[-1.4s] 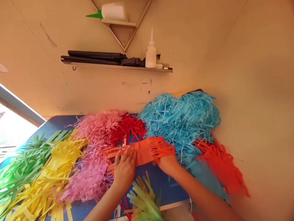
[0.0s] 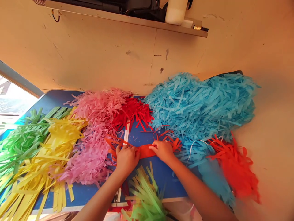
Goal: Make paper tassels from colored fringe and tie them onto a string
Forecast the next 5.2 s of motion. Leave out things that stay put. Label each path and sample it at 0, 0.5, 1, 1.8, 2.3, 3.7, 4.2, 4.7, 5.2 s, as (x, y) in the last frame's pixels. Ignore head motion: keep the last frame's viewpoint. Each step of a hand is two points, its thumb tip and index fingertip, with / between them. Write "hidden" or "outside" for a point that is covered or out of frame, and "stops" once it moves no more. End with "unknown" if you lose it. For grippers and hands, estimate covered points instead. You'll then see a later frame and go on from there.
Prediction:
left hand: (138, 150)/(137, 154) (138, 149)/(136, 153) (141, 160)/(143, 157) (138, 154)/(140, 155) (137, 147)/(133, 153) (139, 151)/(139, 153) (140, 148)/(137, 151) (143, 151)/(146, 151) (145, 149)/(145, 151)
right hand: (150, 146)/(153, 147) (151, 146)/(153, 147) (154, 157)/(148, 153) (154, 150)/(152, 151) (151, 142)/(154, 146) (156, 148)/(158, 150) (157, 146)/(160, 149) (151, 148)/(153, 151) (151, 148)/(151, 150)

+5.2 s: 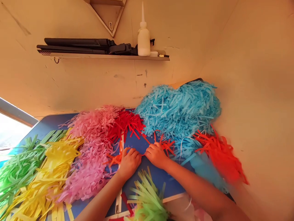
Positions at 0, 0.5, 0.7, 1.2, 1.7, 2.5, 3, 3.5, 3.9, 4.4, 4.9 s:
orange paper fringe tassel: (143, 155) (145, 157) (146, 157) (147, 156) (145, 156) (146, 176) (142, 174) (140, 186) (144, 182) (146, 177) (144, 176)
left hand: (140, 155)/(141, 157) (137, 159)/(136, 161) (137, 158)/(136, 160) (140, 159)/(145, 157) (143, 156)/(144, 158) (140, 161)/(143, 160) (134, 161)/(136, 161) (141, 157)/(142, 160) (149, 161)/(152, 163) (149, 164)/(152, 166) (151, 167)/(153, 168)
right hand: (146, 153)/(147, 155) (154, 154)/(156, 155) (155, 154)/(156, 156) (155, 152)/(155, 151) (146, 155)/(147, 158) (142, 162)/(143, 158) (138, 154)/(138, 155) (152, 148)/(150, 148) (153, 162)/(153, 161) (154, 165)/(154, 165) (155, 167)/(155, 162)

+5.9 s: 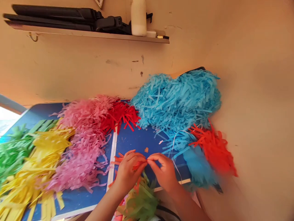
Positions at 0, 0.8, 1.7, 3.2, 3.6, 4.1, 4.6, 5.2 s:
white string: (173, 150) (173, 150) (173, 150) (160, 157) (160, 157) (171, 166) (169, 169) (166, 172)
orange paper fringe tassel: (136, 166) (140, 166) (142, 163) hidden (132, 186) (132, 179) (133, 190) (133, 190)
blue paper tassel: hidden hidden hidden hidden hidden hidden (156, 123) (146, 83)
right hand: (149, 159)/(146, 162) (152, 161)/(149, 162) (151, 162)/(146, 163) (146, 166)/(143, 174) (145, 166)/(142, 173) (149, 159)/(148, 167) unknown

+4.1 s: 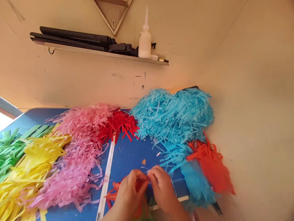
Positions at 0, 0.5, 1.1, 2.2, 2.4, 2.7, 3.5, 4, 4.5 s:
white string: (171, 179) (168, 182) (166, 186) (168, 188) (168, 190) (143, 183) (145, 181) (145, 187) (146, 171)
orange paper fringe tassel: (133, 190) (135, 203) stops
blue paper tassel: hidden (156, 134) (147, 97) (131, 175) (132, 166) (135, 169) (136, 178) (134, 182) (133, 187)
left hand: (145, 180)/(143, 179) (154, 136)/(157, 136) (142, 89)/(144, 87) (135, 171)/(137, 171) (135, 172)/(137, 174) (136, 175)/(138, 178) (138, 179)/(140, 179) (141, 181)/(141, 183) (133, 169)/(134, 167)

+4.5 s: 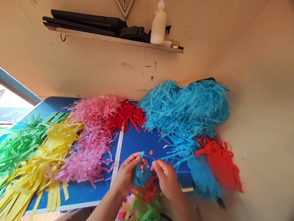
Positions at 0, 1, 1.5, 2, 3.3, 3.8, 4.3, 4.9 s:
green paper tassel: (146, 209) (146, 209) (143, 214) hidden hidden hidden hidden hidden
white string: (154, 160) (175, 175) (194, 150) (208, 131) stops
orange paper fringe tassel: (147, 190) (147, 190) (122, 179) (129, 180) stops
blue paper tassel: (140, 173) (139, 167) (133, 164) (145, 172) stops
left hand: (142, 157)/(142, 155) (148, 167)/(144, 156) (159, 171)/(161, 173) (142, 148)/(143, 147) (121, 111)/(121, 113) (118, 101)/(120, 102) (120, 104)/(123, 104) (125, 108)/(126, 109)
right hand: (154, 161)/(153, 172) (150, 164)/(147, 162) unknown

